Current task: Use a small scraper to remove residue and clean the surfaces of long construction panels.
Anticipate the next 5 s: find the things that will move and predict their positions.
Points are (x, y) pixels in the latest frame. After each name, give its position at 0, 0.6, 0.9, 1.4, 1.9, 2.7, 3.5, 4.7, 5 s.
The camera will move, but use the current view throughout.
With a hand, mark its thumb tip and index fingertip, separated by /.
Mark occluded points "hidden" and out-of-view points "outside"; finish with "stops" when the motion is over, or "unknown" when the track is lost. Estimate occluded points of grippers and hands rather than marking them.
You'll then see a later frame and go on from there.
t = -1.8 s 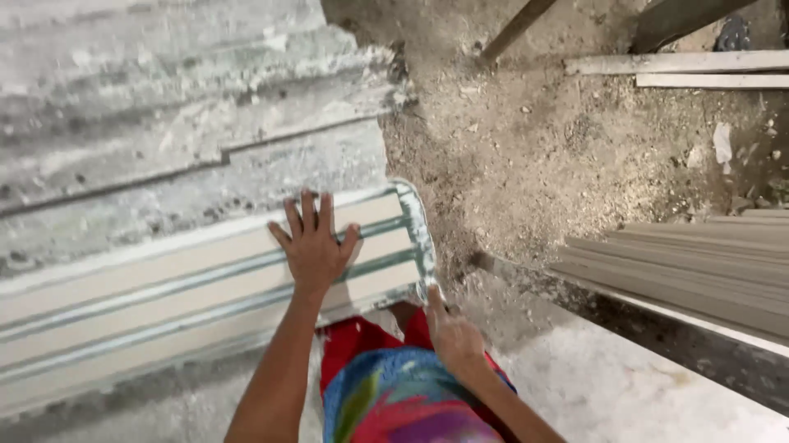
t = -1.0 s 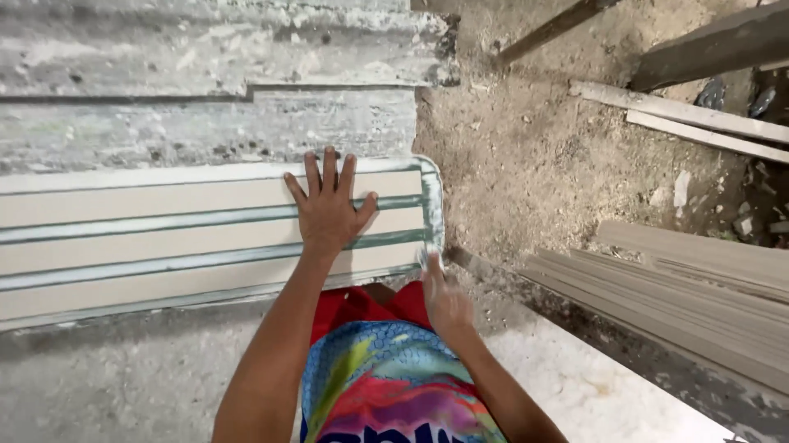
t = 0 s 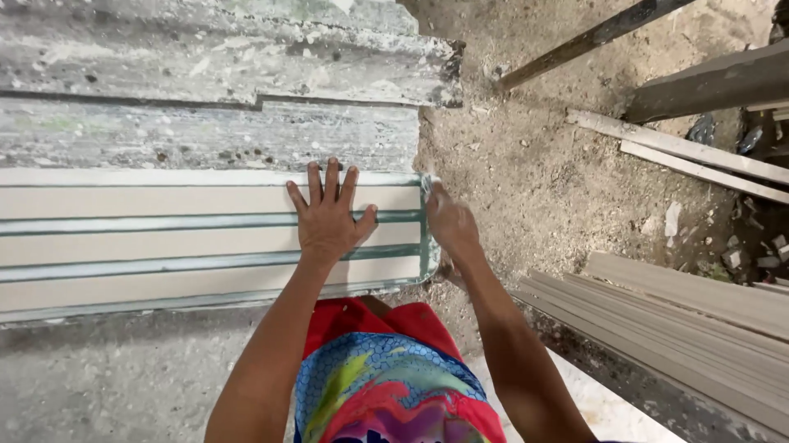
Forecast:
small hand scraper: (434, 187) (438, 285) (443, 232) (440, 247) (442, 236) (460, 229) (444, 187) (404, 334) (465, 279)
right hand: (428, 211)/(430, 212) (431, 279)/(438, 272) (432, 246)/(441, 231) (432, 247)/(436, 235) (431, 238)/(434, 223) (456, 214)/(445, 213) (450, 190)/(437, 187) (410, 308)/(399, 315) (455, 290)/(457, 269)

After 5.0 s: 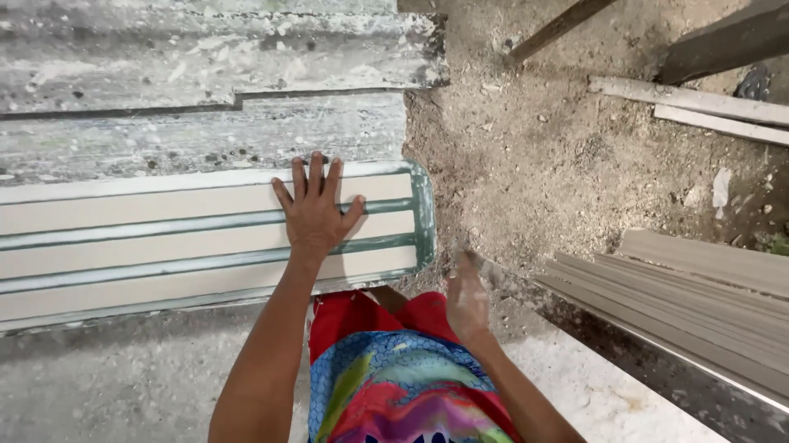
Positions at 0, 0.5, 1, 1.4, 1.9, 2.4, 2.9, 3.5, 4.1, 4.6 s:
small hand scraper: (464, 265) (437, 261) (439, 237) (420, 159) (239, 176) (379, 184) (372, 177) (308, 185) (276, 180) (211, 190)
left hand: (359, 196)/(339, 160) (358, 196)/(337, 157) (304, 226)/(275, 199) (262, 235)/(205, 253) (276, 228)/(208, 250) (230, 228)/(193, 254) stops
right hand: (452, 277)/(455, 255) (448, 273)/(443, 257) (434, 255)/(436, 223) (415, 168)/(414, 159) (239, 182)/(268, 177) (385, 195)/(377, 174) (378, 190)/(369, 172) (315, 196)/(318, 178) (281, 194)/(281, 172) (220, 196)/(222, 179)

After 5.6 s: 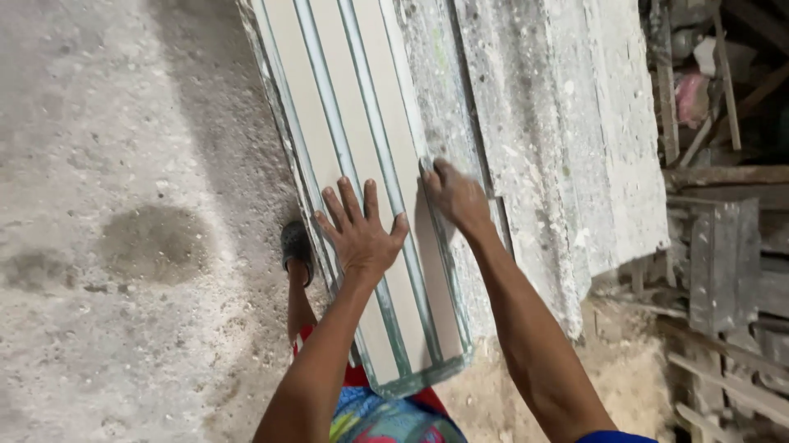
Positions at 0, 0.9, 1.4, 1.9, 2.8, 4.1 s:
small hand scraper: (429, 169) (435, 180) (440, 216) (422, 200) (412, 111) (408, 93)
left hand: (401, 216)/(367, 181) (402, 212)/(369, 179) (402, 212)/(371, 178) (366, 111)/(346, 57) (364, 46)/(332, 0) (358, 42)/outside
right hand: (426, 179)/(434, 173) (437, 177)/(435, 195) (432, 220)/(442, 211) (414, 194)/(429, 190) (405, 110)/(418, 114) (395, 86)/(411, 97)

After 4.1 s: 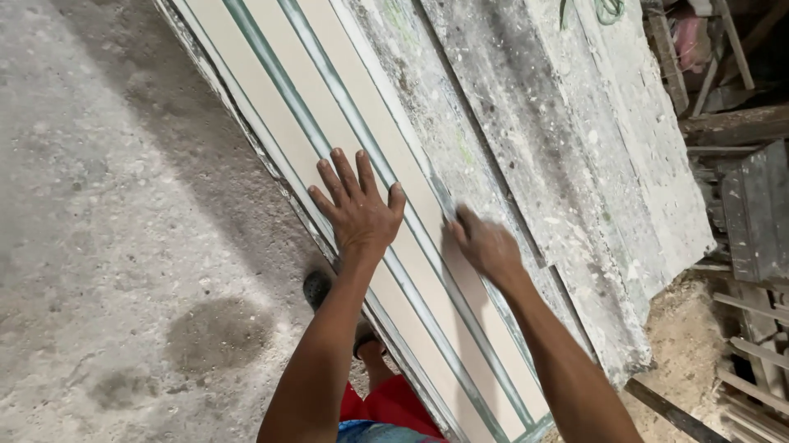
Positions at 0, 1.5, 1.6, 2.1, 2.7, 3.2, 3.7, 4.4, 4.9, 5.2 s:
small hand scraper: (454, 217) (417, 171) (400, 144) (404, 125) (386, 83) (472, 226) outside (356, 22) outside (362, 61)
left hand: (394, 183)/(359, 150) (399, 193)/(360, 158) (397, 192)/(357, 156) (293, 44)/outside outside outside outside outside outside outside
right hand: (444, 221)/(454, 212) (412, 174)/(425, 165) (392, 148)/(408, 142) (391, 126)/(406, 125) (382, 76)/(391, 83) (465, 213)/(465, 222) outside (347, 32)/(367, 33) (322, 10)/(341, 5) (354, 65)/(370, 58)

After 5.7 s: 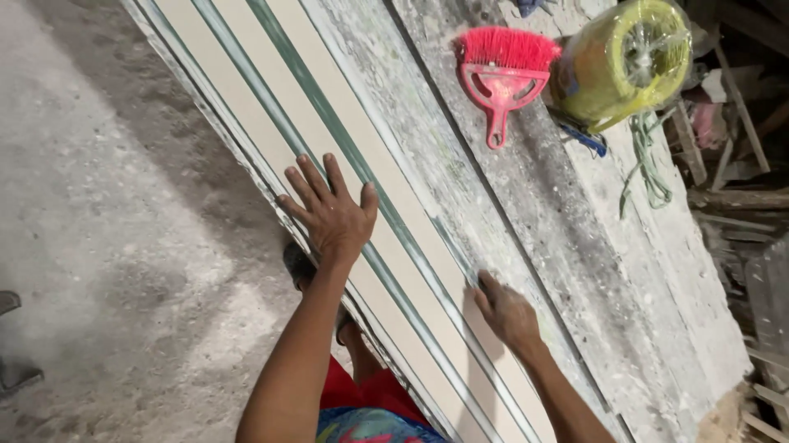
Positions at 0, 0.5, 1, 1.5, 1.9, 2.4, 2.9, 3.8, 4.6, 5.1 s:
small hand scraper: (477, 282) (452, 250) (449, 245) (437, 231) (388, 145) (364, 102) (356, 80) (452, 252) (355, 91) (378, 126)
left hand: (369, 183)/(326, 154) (369, 181)/(326, 153) (368, 182)/(327, 154) (367, 181)/(325, 154) (365, 182)/(323, 155) (365, 182)/(321, 154) (365, 180)/(320, 150) (319, 111)/(273, 75) (314, 106)/(267, 66) (316, 103)/(268, 62)
right hand: (467, 289)/(476, 272) (444, 256)/(452, 238) (442, 252)/(449, 235) (432, 235)/(440, 218) (386, 161)/(398, 147) (362, 114)/(375, 110) (362, 85)/(370, 101) (451, 263)/(458, 247) (347, 98)/(359, 91) (375, 132)/(386, 123)

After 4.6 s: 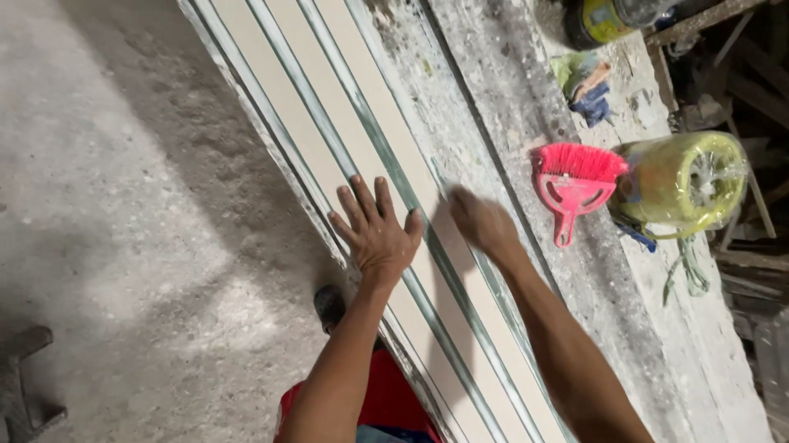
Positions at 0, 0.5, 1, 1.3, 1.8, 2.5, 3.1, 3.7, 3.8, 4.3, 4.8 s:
small hand scraper: (451, 196) (466, 224) (484, 240) (394, 61) (481, 265) (444, 184) (426, 135) (416, 119) (371, 24) (390, 62) (402, 91)
left hand: (412, 207)/(378, 175) (416, 206)/(381, 173) (417, 204)/(382, 170) (419, 204)/(380, 169) (415, 207)/(380, 173) (417, 205)/(377, 169) (293, 15)/outside outside outside outside outside
right hand: (448, 205)/(451, 192) (468, 233)/(471, 219) (482, 223)/(477, 225) (401, 62)/(399, 75) (480, 273)/(483, 254) (440, 193)/(449, 180) (425, 143)/(433, 136) (403, 125)/(415, 122) (363, 35)/(375, 39) (380, 63)/(395, 64) (390, 98)/(405, 97)

